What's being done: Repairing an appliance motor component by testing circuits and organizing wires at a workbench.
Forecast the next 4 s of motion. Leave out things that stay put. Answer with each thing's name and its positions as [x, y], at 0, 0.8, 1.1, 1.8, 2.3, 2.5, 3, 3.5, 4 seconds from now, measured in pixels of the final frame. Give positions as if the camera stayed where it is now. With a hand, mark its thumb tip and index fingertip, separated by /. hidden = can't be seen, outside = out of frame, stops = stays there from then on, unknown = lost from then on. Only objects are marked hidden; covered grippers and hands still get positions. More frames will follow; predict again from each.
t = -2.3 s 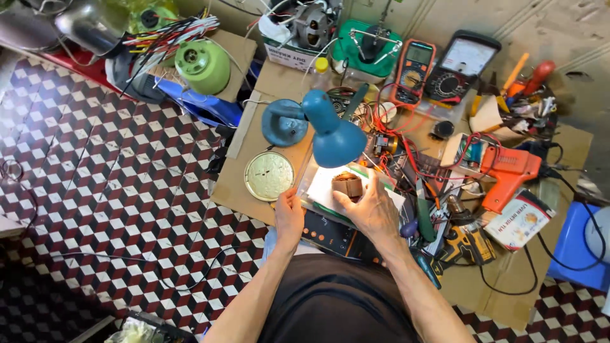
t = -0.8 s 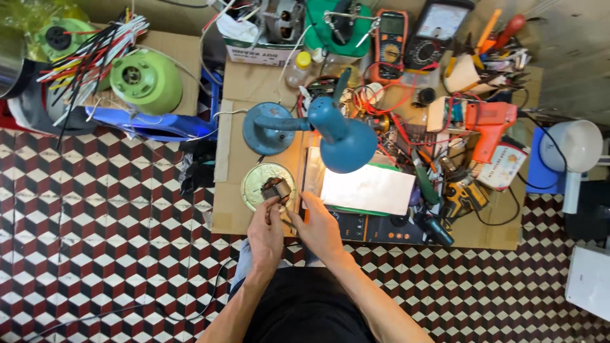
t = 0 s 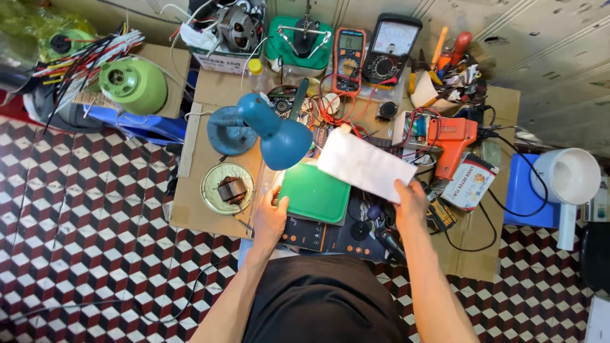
white folded paper: [366, 165] [372, 141] stops
green plastic lid: [315, 192] [315, 192] [315, 192] [312, 194] [321, 193] [329, 175] [377, 167] [382, 168] [382, 168]
left hand: [285, 197]/[278, 187] [283, 193]/[278, 194] [279, 196]/[286, 202] [284, 193]/[298, 190] [289, 203]/[293, 201] [289, 201]/[292, 200] [298, 202]/[291, 198] [310, 195]/[304, 196] [304, 195]/[300, 193]
right hand: [398, 181]/[399, 178] [288, 213]/[294, 166] [283, 213]/[288, 163] [285, 213]/[292, 176] [291, 209]/[292, 188] [313, 194]/[313, 174] [391, 146]/[384, 153] [347, 195]/[347, 189] [330, 193]/[333, 190]

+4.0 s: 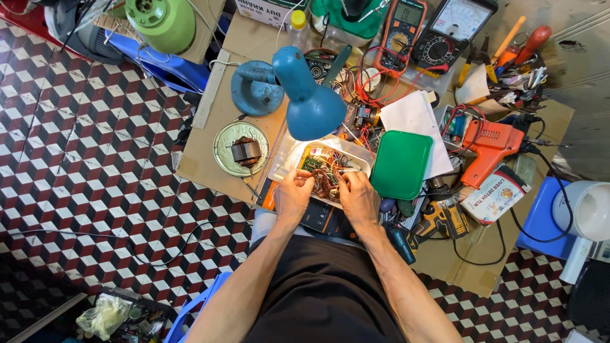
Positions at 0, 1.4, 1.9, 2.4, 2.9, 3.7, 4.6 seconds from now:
coil of copper wire: [326, 183] [321, 187] [322, 183] [324, 184] [326, 183] [319, 183] [295, 181]
left hand: [312, 178]/[308, 175] [309, 185]/[305, 183] [309, 180]/[311, 176] [312, 182]/[310, 174] [300, 163]/[303, 164] [311, 180]/[318, 177] [283, 177]/[297, 174]
right hand: [340, 181]/[343, 179] [345, 183]/[341, 185] [328, 188]/[327, 179] [327, 190]/[325, 176] [333, 191]/[331, 180] [325, 190]/[322, 176] [328, 183]/[324, 179]

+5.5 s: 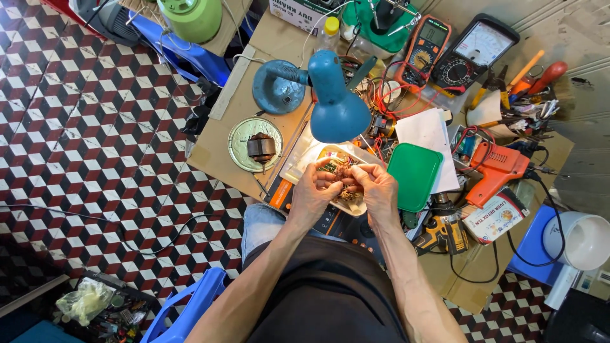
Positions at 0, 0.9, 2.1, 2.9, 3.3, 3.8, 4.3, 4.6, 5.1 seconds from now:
coil of copper wire: [341, 181] [342, 181] [342, 185] [342, 193] [339, 190] [342, 185] [338, 185] [342, 185] [344, 183]
left hand: [341, 184]/[329, 160] [337, 184]/[328, 164] [336, 181]/[336, 175] [335, 186]/[334, 187] [335, 187]/[333, 184] [335, 184]/[327, 170] [333, 177]/[328, 163] [337, 178]/[332, 163] [338, 176]/[333, 162]
right hand: [355, 168]/[354, 169] [360, 167]/[357, 171] [351, 172]/[345, 174] [362, 164]/[354, 170] [338, 180]/[337, 180] [348, 175]/[346, 174] [343, 175]/[343, 176] [348, 174]/[345, 174] [351, 173]/[348, 172]

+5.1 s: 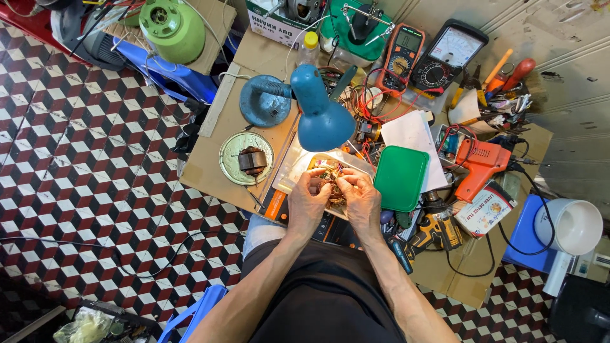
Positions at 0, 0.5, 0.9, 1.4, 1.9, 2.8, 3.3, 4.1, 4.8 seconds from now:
left hand: [329, 186]/[324, 172] [328, 182]/[323, 169] [329, 182]/[327, 167] [330, 186]/[332, 179] [331, 192]/[329, 188] [321, 190]/[325, 192] [327, 191]/[321, 176] [326, 192]/[319, 174] [328, 201]/[325, 194]
right hand: [342, 181]/[339, 181] [340, 183]/[339, 182] [341, 184]/[343, 184] [341, 186]/[343, 183] [338, 189]/[341, 186] [344, 185]/[339, 187] [332, 192]/[336, 184] [338, 189]/[337, 189] [335, 199]/[334, 199]

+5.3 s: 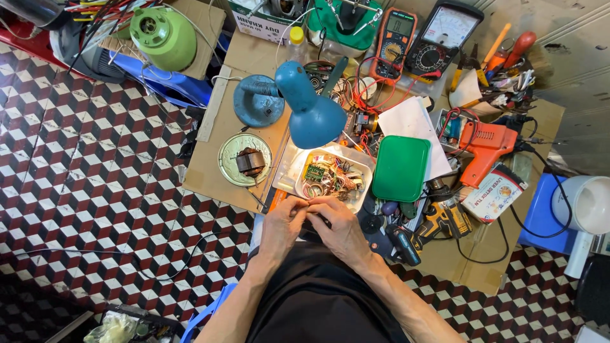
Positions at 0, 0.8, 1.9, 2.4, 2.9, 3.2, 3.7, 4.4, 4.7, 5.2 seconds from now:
green plastic lid: [400, 169] [400, 169] [400, 169] [400, 169] [400, 169] [400, 169] [395, 152] [388, 143] stops
coil of copper wire: [309, 206] [292, 181] [307, 187] [326, 183] [329, 186] [339, 180] [342, 182] [337, 177] [332, 179] [330, 178]
left hand: [306, 210]/[304, 203] [280, 179]/[281, 178] [297, 182]/[299, 183] [314, 182]/[315, 181] [318, 179]/[319, 180] [327, 174]/[328, 176] [332, 175]/[331, 177] [328, 172]/[328, 174] [323, 173]/[323, 174] [320, 173]/[320, 175]
right hand: [311, 216]/[313, 210] [350, 204]/[352, 200] [348, 211]/[356, 203] [351, 210]/[358, 203] [382, 232]/[383, 228] [417, 222]/[418, 220] [391, 190]/[406, 190] [417, 198]/[417, 197] [401, 184]/[407, 178] [455, 201]/[449, 201]

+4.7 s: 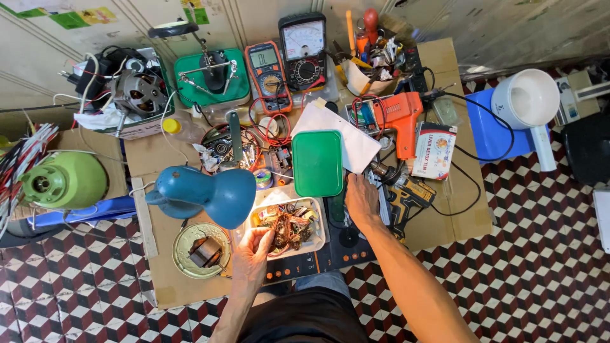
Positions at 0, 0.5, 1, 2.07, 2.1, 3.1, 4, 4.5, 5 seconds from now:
coil of copper wire: [281, 232] [281, 231] [274, 242] [255, 250] [255, 250] [245, 242] [258, 247] [272, 238] [271, 232]
orange-handled cutting pliers: hidden [382, 190] [331, 259] [301, 221] [302, 221] [287, 222] [313, 215] [324, 215] [286, 265]
left hand: [269, 234]/[272, 232] [269, 234]/[270, 234] [261, 243]/[262, 241] [241, 257]/[245, 254] [241, 257]/[244, 254] [232, 252]/[236, 248] [245, 257]/[248, 255] [263, 241]/[263, 239] [254, 237]/[263, 236]
right hand: [351, 188]/[351, 180] [395, 190]/[392, 189] [319, 266]/[307, 259] [298, 224]/[304, 216] [298, 224]/[304, 217] [281, 236]/[288, 236] [301, 232]/[309, 226] [312, 228]/[316, 226] [280, 265]/[280, 273]

